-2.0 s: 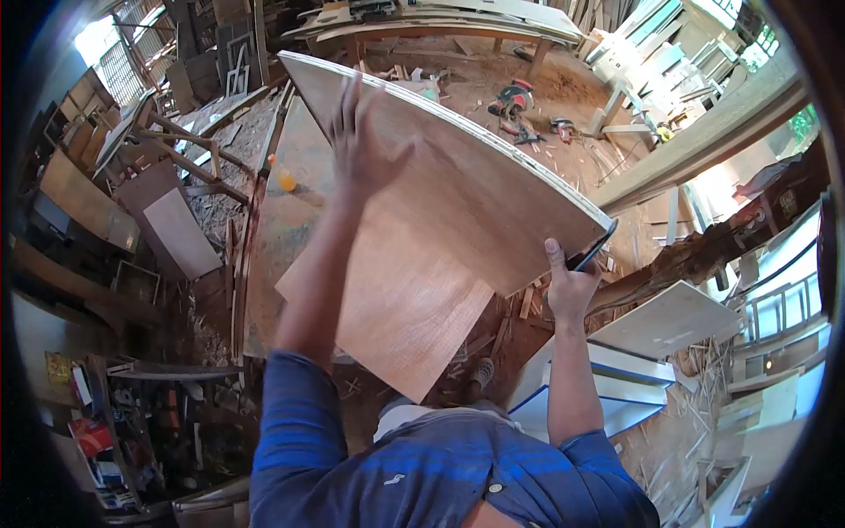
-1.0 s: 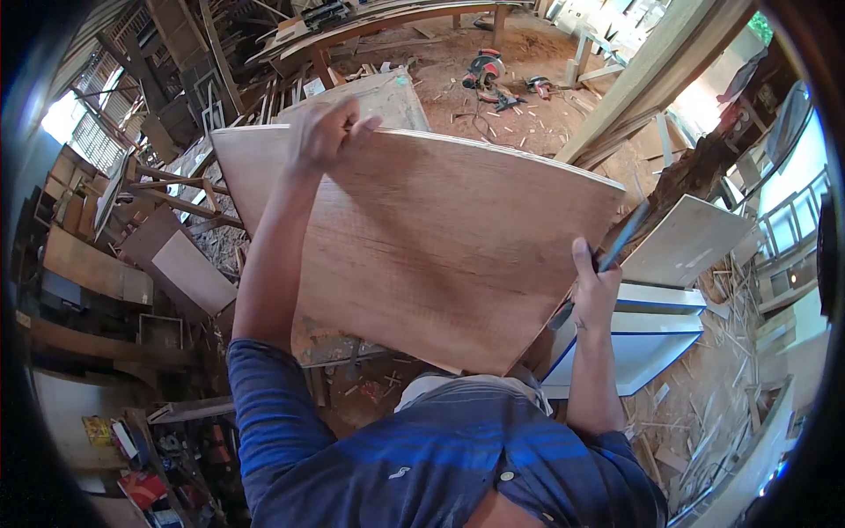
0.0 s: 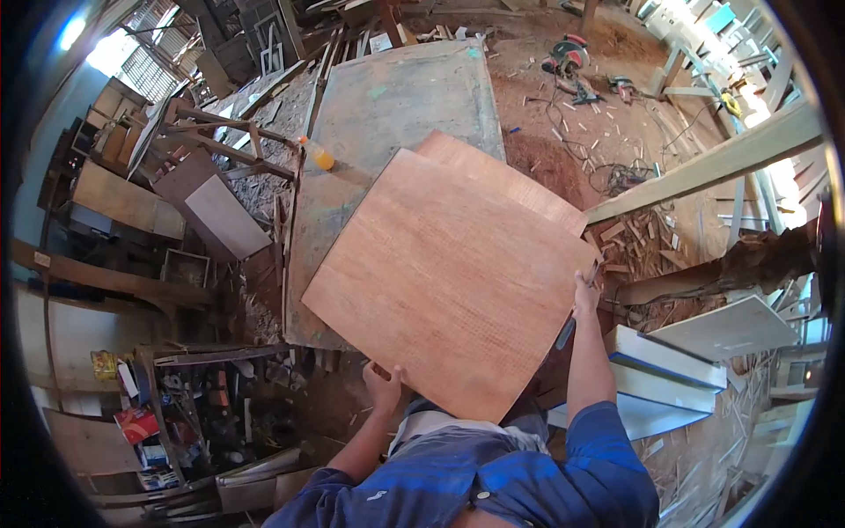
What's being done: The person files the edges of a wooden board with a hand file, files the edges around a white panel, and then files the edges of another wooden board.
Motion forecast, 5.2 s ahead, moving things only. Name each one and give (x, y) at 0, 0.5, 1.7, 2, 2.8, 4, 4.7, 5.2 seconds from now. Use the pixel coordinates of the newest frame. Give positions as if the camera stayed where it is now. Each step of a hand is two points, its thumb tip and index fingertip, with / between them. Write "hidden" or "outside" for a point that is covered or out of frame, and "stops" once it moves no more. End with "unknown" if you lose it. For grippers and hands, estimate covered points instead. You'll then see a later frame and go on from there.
flat metal hand file: (577, 310) (574, 304) (581, 286) (587, 284) (568, 296) (557, 321) (555, 336) (520, 337)
left hand: (396, 368)/(375, 360) (383, 339)/(362, 336) (511, 298)/(498, 260) stops
right hand: (575, 269)/(580, 272) (559, 282)/(564, 281) (582, 301)/(586, 282) (584, 301)/(585, 283) (569, 314)/(573, 296) (556, 338)/(561, 321) (549, 350)/(553, 335) (523, 356)/(525, 340)

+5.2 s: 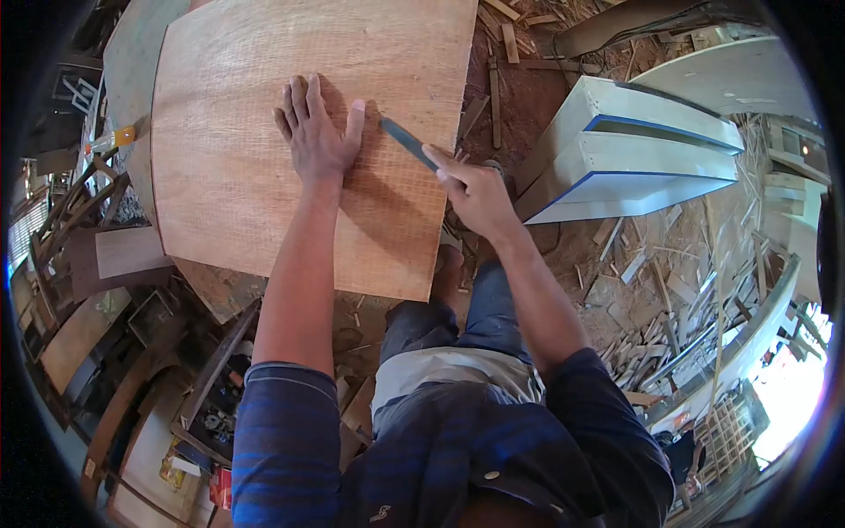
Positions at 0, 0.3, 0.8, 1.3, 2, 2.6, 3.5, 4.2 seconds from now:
flat metal hand file: (422, 153) (427, 160) (474, 177) (422, 188) (414, 225) (422, 250) (429, 276) (442, 259)
right hand: (444, 180)/(433, 153) (453, 187)/(435, 160) (485, 206)/(477, 178) (451, 213)/(437, 190) (440, 243)/(428, 218) (444, 277)/(433, 254) (438, 305)/(428, 280) (469, 287)/(447, 267)

